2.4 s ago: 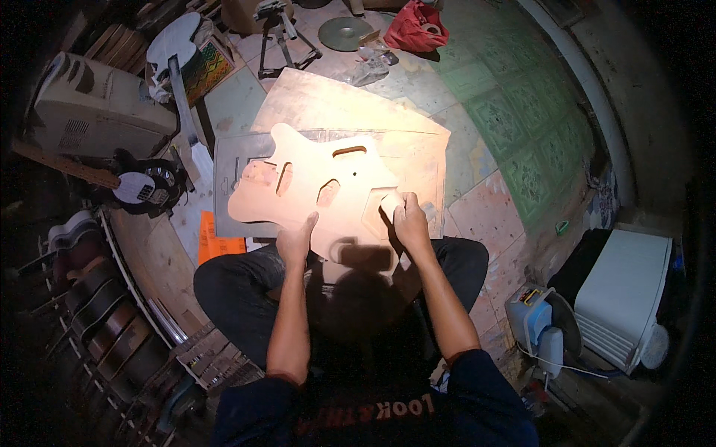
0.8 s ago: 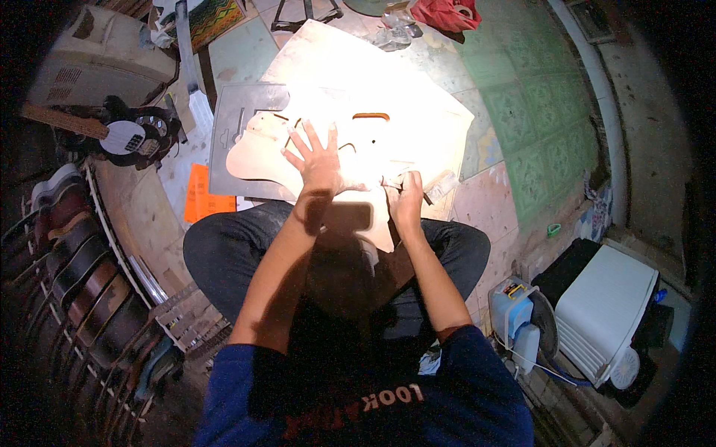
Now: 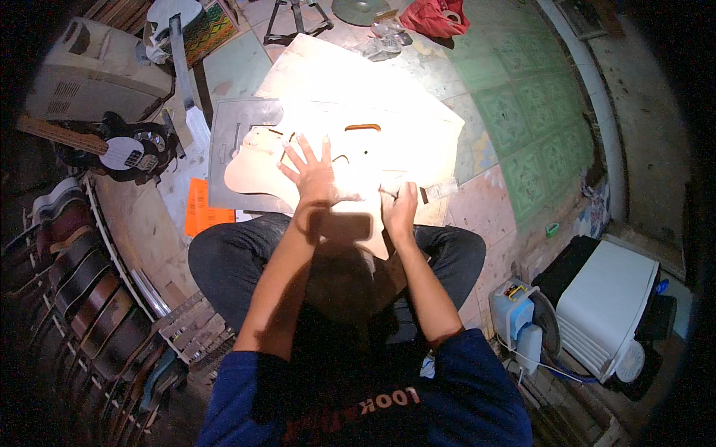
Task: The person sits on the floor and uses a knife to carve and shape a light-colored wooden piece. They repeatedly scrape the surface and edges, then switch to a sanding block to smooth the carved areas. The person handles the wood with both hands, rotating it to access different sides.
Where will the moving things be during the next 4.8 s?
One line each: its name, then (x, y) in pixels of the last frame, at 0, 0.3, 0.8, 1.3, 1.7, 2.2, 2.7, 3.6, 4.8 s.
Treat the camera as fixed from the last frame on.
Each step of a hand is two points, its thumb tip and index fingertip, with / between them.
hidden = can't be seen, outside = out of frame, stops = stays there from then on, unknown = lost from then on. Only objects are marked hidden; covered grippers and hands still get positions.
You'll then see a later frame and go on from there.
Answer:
small folded sandpaper piece: (390, 188) (396, 179) (387, 207) (388, 206) (395, 215) (388, 200) (392, 206) (395, 212) (390, 186)
right hand: (388, 189)/(395, 185) (394, 181)/(398, 177) (380, 202)/(383, 193) (382, 206)/(390, 207) (382, 208)/(392, 208) (378, 202)/(389, 201) (381, 207)/(391, 207) (381, 209)/(393, 210) (386, 183)/(395, 182)

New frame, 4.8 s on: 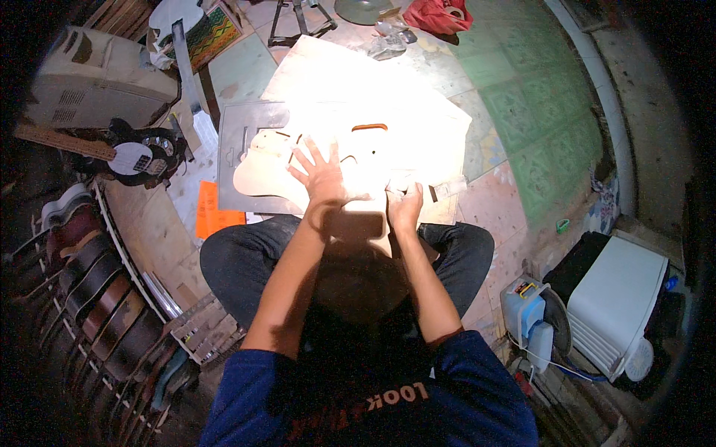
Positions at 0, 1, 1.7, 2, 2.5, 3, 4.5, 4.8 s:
rectangular sanding block: (447, 189) (447, 189) (447, 189) (447, 189) (447, 189) (447, 189) (393, 201) (379, 193)
small folded sandpaper piece: (398, 186) (396, 183) (403, 214) (395, 201) (399, 192) (399, 174) hidden hidden
right hand: (395, 183)/(404, 181) (389, 194)/(396, 187) (387, 213)/(401, 213) (386, 206)/(396, 203) (392, 198)/(401, 193) (393, 179)/(404, 174) (393, 213)/(404, 180) (374, 205)/(386, 164)

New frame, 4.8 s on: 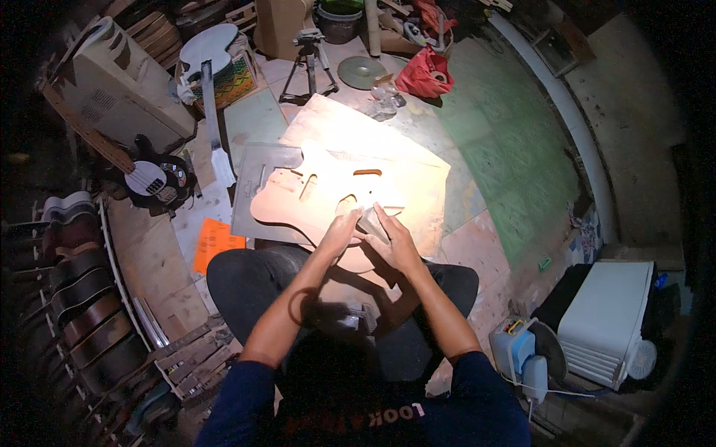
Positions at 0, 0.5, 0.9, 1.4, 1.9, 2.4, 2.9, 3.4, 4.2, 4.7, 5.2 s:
rectangular sanding block: (374, 222) (399, 189) (411, 215) (426, 248) (394, 265) (382, 264) (390, 266) (397, 276) (398, 276) (390, 271) (384, 267)
left hand: (353, 213)/(356, 220) (300, 202)/(291, 208) (360, 161)/(326, 154) (383, 199)/(373, 167) (364, 217)/(368, 181) (358, 201)/(353, 164) (362, 201)/(357, 163) unknown
right hand: (369, 236)/(379, 201) (392, 191)/(406, 177) (369, 240)/(384, 229) (421, 249)/(434, 230) (392, 276)/(388, 261) (379, 275)/(382, 259) (387, 274)/(389, 258) (388, 279)/(390, 261) (386, 277)/(388, 261) (387, 278)/(389, 261) (379, 279)/(382, 261)

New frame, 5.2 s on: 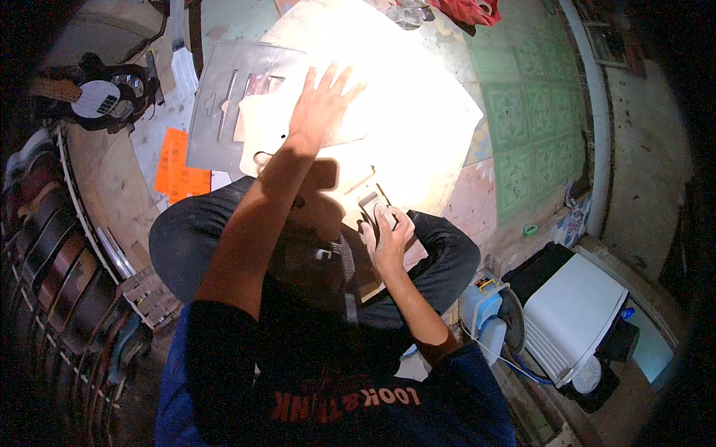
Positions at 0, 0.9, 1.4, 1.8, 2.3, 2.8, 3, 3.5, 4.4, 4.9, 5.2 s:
light wooden guitar body: (320, 143) (319, 143) (317, 141) (320, 142) (338, 142) (344, 131) (348, 133) (336, 126) (354, 108) (339, 102) (335, 97)
rectangular sanding block: (376, 211) (384, 214) (376, 205) (386, 219) (420, 226) (430, 227) (442, 203) (426, 154) (399, 166) (389, 190) (389, 190)
small folded sandpaper piece: hidden hidden hidden hidden hidden hidden hidden hidden hidden (385, 188) (347, 206)
left hand: (363, 129)/(364, 81) (360, 129)/(362, 82) (358, 127)/(362, 82) (346, 119)/(355, 82) (374, 162)/(379, 122) (384, 186)/(393, 161) (363, 176)/(351, 138) (330, 186)/(309, 180) (343, 155)/(300, 113) (341, 157)/(332, 122) (343, 156)/(338, 116)
right hand: (369, 226)/(376, 208) (376, 228)/(381, 213) (375, 225)/(380, 209) (378, 226)/(385, 211) (417, 236)/(431, 222) (428, 236)/(443, 223) (440, 207)/(444, 198) (417, 162)/(432, 158) (419, 167)/(421, 160) (393, 189)/(407, 174) (340, 227)/(356, 190)

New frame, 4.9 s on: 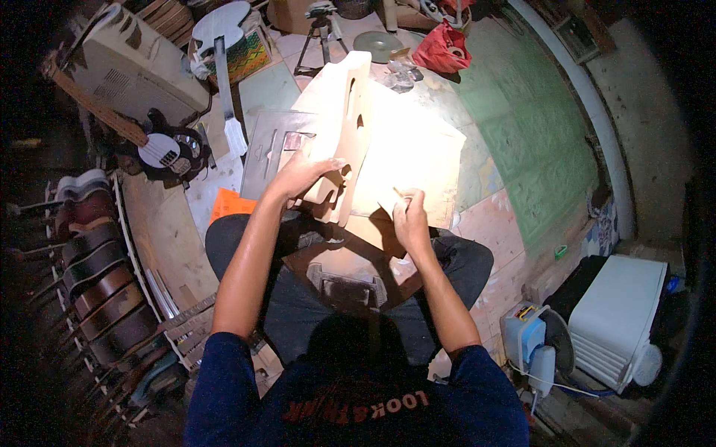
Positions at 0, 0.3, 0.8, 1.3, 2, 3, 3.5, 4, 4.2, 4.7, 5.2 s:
light wooden guitar body: (339, 134) (337, 132) (341, 131) (342, 133) (343, 135) (340, 133) (338, 131) (348, 133) (351, 134) (357, 133) (357, 131)
small folded sandpaper piece: (392, 205) (362, 219) (354, 201) (349, 216) (346, 223) (345, 220) (365, 223) (372, 216) (375, 229) (375, 210) (377, 207)
left hand: (344, 166)/(339, 151) (346, 167)/(342, 147) (345, 165)/(344, 148) (345, 166)/(344, 151) (347, 168)/(346, 156) (347, 170)/(346, 153) (336, 161)/(331, 157) (355, 173)/(354, 162) (360, 179)/(355, 160) (364, 183)/(355, 157) (364, 180)/(352, 153)
right hand: (398, 203)/(407, 191) (359, 238)/(367, 205) (365, 214)/(348, 200) (364, 220)/(346, 215) (359, 226)/(345, 219) (355, 226)/(345, 218) (363, 231)/(364, 217) (367, 219)/(375, 214) (373, 225)/(387, 219) (374, 210)/(387, 205) (374, 214)/(383, 211)

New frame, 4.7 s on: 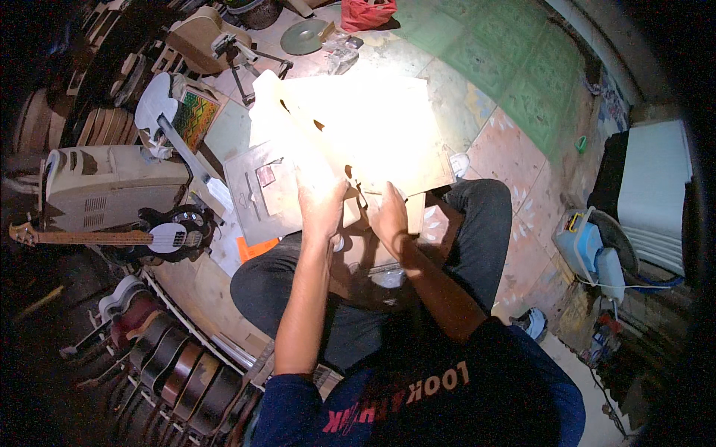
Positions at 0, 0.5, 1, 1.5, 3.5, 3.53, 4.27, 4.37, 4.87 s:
small folded sandpaper piece: (374, 198) (373, 196) (382, 213) (369, 191) (383, 217) (379, 210) (371, 193) (382, 217) (372, 193)
left hand: (341, 187)/(322, 165) (338, 185)/(316, 164) (340, 184)/(317, 162) (339, 185)/(317, 163) (337, 186)/(316, 163) (337, 185)/(316, 163) (341, 183)/(323, 163) (337, 182)/(324, 166) (344, 182)/(337, 171)

